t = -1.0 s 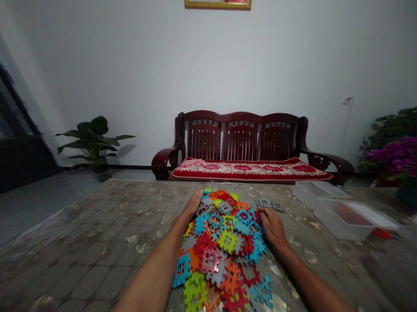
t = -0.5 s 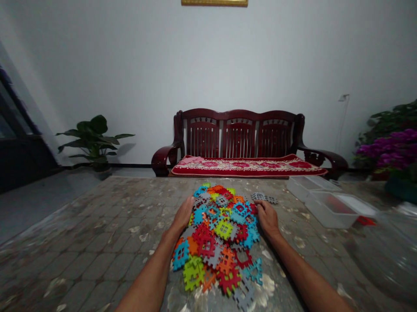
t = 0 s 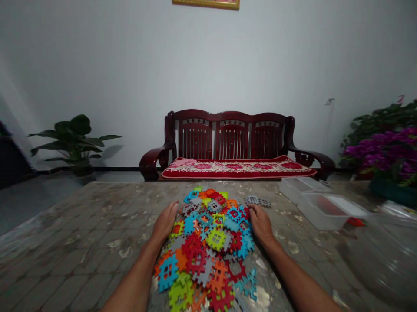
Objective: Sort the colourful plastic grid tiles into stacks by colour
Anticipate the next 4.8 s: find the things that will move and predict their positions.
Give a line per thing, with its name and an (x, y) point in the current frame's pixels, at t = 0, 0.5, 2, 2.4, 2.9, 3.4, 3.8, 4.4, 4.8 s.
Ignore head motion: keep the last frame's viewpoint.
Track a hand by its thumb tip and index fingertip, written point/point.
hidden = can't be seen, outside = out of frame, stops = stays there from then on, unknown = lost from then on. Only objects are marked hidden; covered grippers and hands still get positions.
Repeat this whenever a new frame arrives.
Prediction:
right hand: (251, 210)/(245, 207) (255, 208)/(249, 204) (277, 197)/(277, 191) (256, 206)/(256, 194) (253, 205)/(250, 191) (249, 203)/(243, 197) (241, 204)/(234, 193) (238, 204)/(232, 193) (236, 201)/(230, 191)

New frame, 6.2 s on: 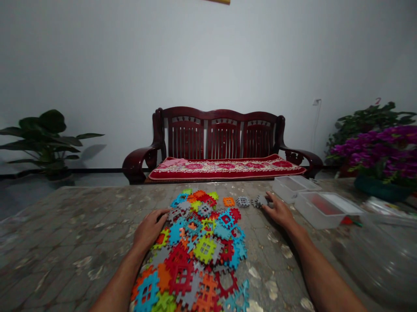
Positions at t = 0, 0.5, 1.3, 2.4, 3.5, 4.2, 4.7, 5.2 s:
grey window grid tile: hidden hidden hidden (213, 202) (253, 215) (243, 201) stops
right hand: (264, 206)/(264, 192) (259, 207)/(256, 192) (240, 211)/(235, 207) (215, 204)/(209, 197) (258, 223)/(251, 211) (250, 204)/(244, 189) (242, 205)/(236, 193) (225, 219)/(222, 210)

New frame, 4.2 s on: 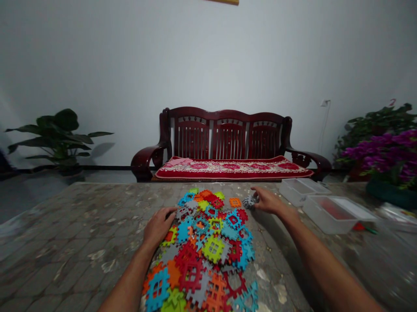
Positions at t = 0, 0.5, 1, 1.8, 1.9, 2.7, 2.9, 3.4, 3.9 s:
lime green window grid tile: (214, 249) (214, 249) (214, 249) (212, 244) (211, 238) (216, 216) stops
solid grey tile: hidden hidden (225, 252) (224, 249) (215, 251) (247, 209) (253, 218) (250, 217) (251, 202)
right hand: (257, 205)/(251, 190) (249, 207)/(243, 194) (232, 219)/(229, 211) (220, 264)/(213, 238) (218, 245)/(213, 240) (251, 206)/(244, 203) (256, 212)/(249, 209) (253, 228)/(249, 212) (259, 209)/(253, 196)

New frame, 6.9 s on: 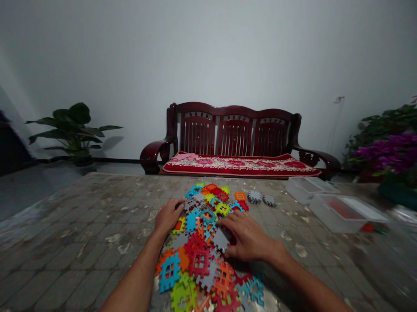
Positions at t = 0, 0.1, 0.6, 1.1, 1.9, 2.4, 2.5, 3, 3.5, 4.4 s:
solid grey tile: (222, 239) (221, 239) (242, 204) (249, 207) (259, 210) (261, 209) (262, 203) (254, 193) stops
solid grey tile: (208, 275) (208, 275) (208, 275) (208, 275) (208, 275) (208, 275) (208, 275) (208, 275) (208, 275) (211, 258)
right hand: (226, 256)/(217, 226) (226, 253)/(217, 226) (248, 206)/(243, 203) unknown

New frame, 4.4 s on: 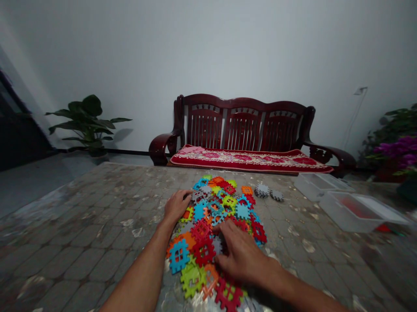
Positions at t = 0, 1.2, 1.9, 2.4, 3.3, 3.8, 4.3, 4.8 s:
solid grey tile: (218, 246) hidden (240, 190) (247, 189) (270, 206) (264, 187) (263, 187) (260, 188)

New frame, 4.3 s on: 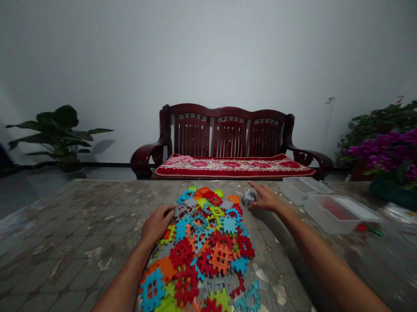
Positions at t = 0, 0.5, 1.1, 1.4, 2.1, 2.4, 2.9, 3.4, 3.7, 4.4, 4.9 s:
right hand: (252, 205)/(249, 183) (252, 206)/(243, 185) (246, 197)/(257, 181) (243, 197)/(256, 182) (245, 200)/(256, 186) (245, 202)/(256, 186) (247, 203)/(256, 187) (255, 208)/(241, 184) (253, 207)/(238, 185) (266, 207)/(267, 189) (270, 208)/(259, 194)

